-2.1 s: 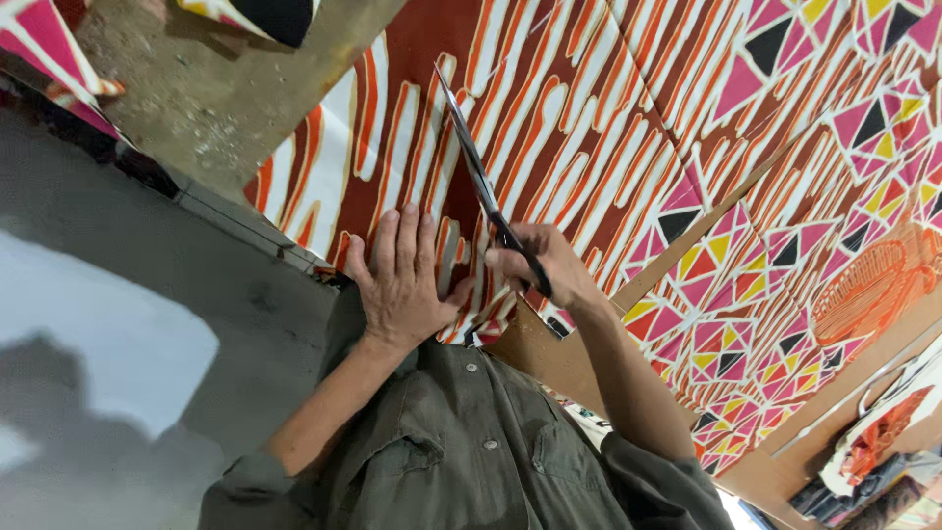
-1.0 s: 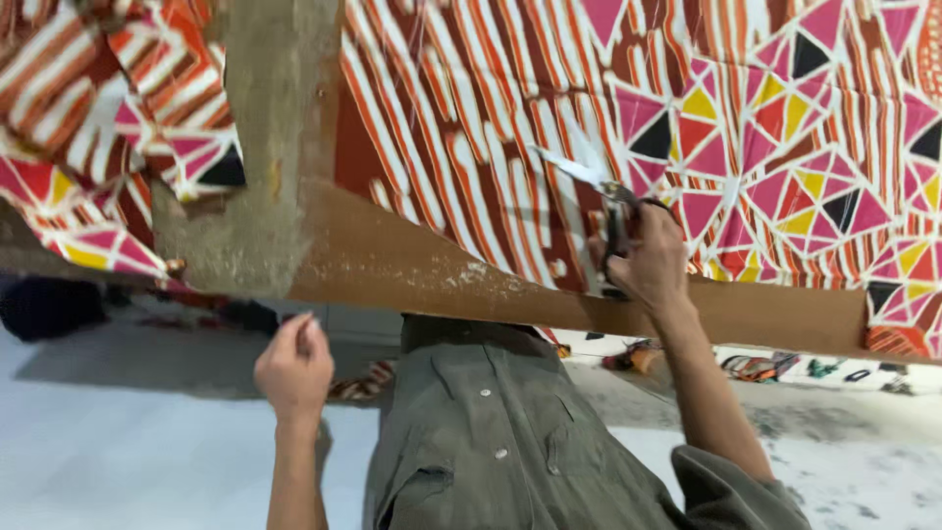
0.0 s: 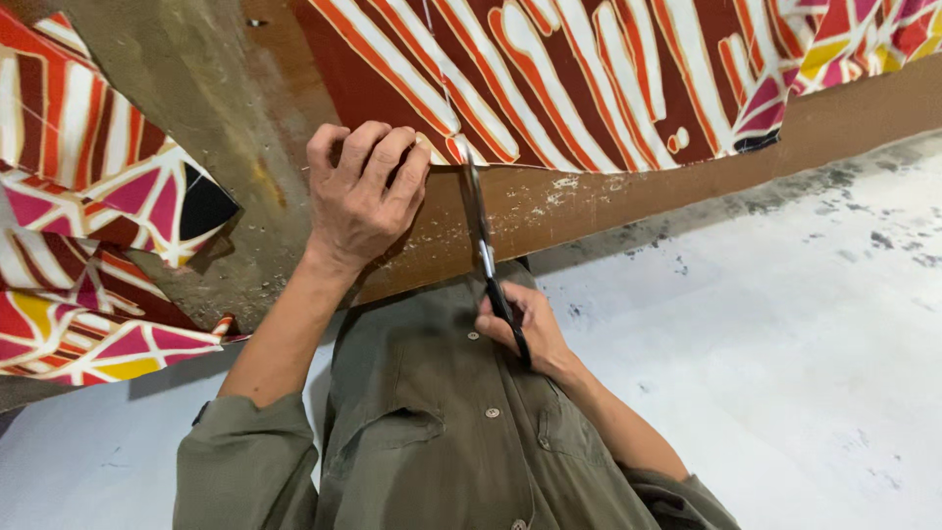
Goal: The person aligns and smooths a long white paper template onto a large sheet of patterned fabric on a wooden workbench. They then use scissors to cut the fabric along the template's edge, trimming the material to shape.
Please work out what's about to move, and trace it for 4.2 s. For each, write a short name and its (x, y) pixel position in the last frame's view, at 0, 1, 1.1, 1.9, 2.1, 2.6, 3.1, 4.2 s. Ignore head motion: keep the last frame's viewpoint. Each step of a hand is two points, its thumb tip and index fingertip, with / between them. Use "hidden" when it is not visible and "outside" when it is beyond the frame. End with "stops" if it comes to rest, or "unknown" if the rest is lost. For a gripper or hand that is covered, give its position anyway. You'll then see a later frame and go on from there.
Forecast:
black-handled scissors: (487, 262) (472, 177) (471, 158) (441, 15) outside outside outside hidden
large patterned fabric sheet: (618, 74) (658, 14) (662, 3) outside outside outside stops
left hand: (424, 155)/(422, 142) (427, 153)/(423, 147) (427, 155)/(423, 146) (430, 175)/(426, 164) (433, 157)/(422, 136) (407, 98)/outside stops
right hand: (479, 323)/(489, 318) (458, 240)/(472, 252) (455, 226)/(469, 238) (431, 105)/(445, 133) (417, 72)/(443, 105) outside/(422, 21) outside outside

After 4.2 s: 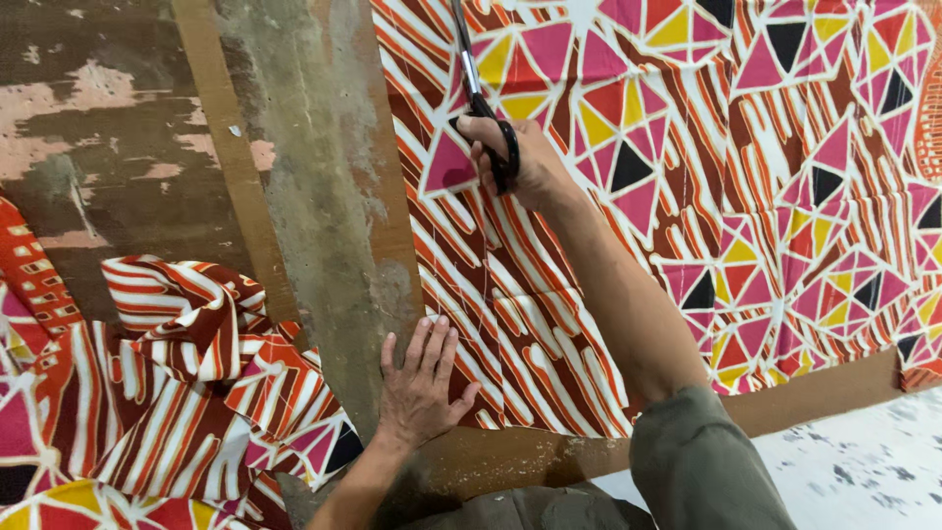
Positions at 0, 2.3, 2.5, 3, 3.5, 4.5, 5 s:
black-handled scissors: (471, 74) (635, 315) (689, 330) (504, 475) (515, 458) (565, 415) (580, 405)
large patterned fabric sheet: (692, 206) (719, 356) (725, 392) (699, 280) stops
narrow patterned fabric strip: hidden hidden (418, 312) (417, 344) (420, 344) (444, 333) (454, 345)
right hand: (468, 127)/(478, 156) (609, 330)/(641, 317) (656, 349)/(685, 341) outside (498, 508)/(505, 520) (579, 467)/(597, 470) (603, 454)/(629, 454)

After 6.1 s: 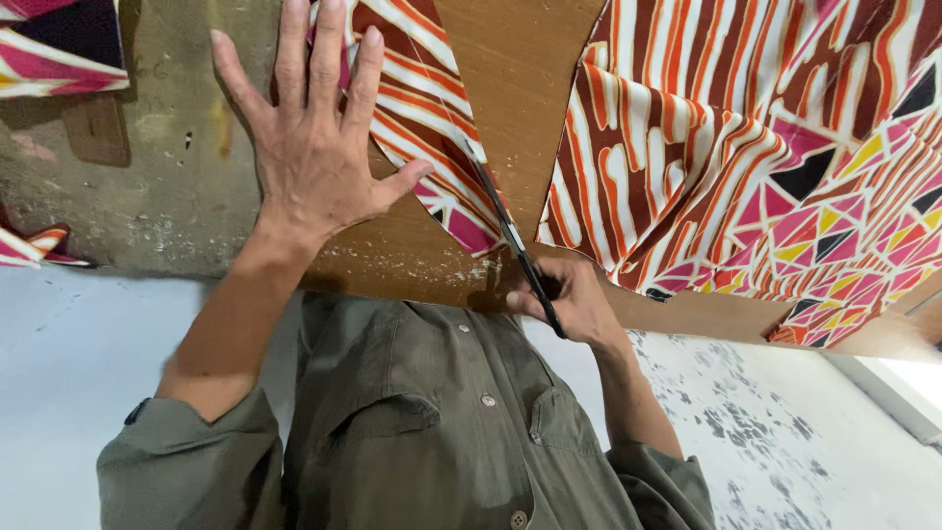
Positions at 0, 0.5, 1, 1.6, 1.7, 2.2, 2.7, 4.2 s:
black-handled scissors: (514, 238) (509, 225) (515, 229) (497, 201) (492, 197) (480, 179) (463, 156) (428, 53)
narrow patterned fabric strip: (405, 96) (404, 76) (409, 73) (396, 43) (389, 37) (378, 24) (371, 15) outside
left hand: (426, 165)/(367, 43) (425, 171)/(362, 32) (418, 152)/(367, 22) (413, 157)/(369, 20) (417, 164)/(373, 27) (380, 121)/outside (402, 122)/outside (372, 3)/outside
right hand: (515, 300)/(536, 303) (506, 284)/(532, 292) (514, 294)/(532, 299) (493, 266)/(507, 272) (487, 262)/(506, 268) (474, 255)/(499, 265) (453, 228)/(474, 244) (397, 150)/(411, 165)

